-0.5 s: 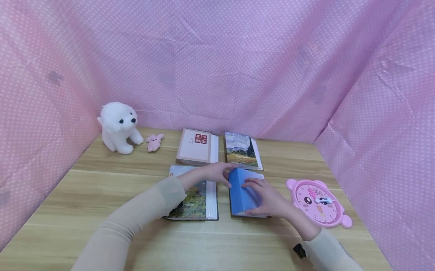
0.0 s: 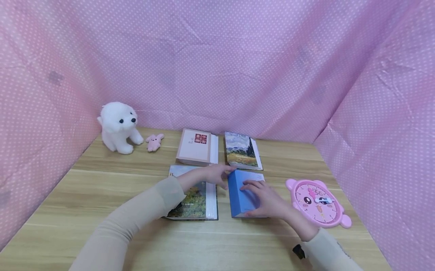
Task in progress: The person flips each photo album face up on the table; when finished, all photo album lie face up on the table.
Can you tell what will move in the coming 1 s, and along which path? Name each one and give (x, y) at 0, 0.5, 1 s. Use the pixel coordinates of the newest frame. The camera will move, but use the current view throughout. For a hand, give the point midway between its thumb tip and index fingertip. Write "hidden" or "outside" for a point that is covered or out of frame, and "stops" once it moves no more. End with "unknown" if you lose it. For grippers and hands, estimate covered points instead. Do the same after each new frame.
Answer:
left hand: (232, 179) (216, 158) (178, 148)
right hand: (241, 204) (254, 177) (261, 155)

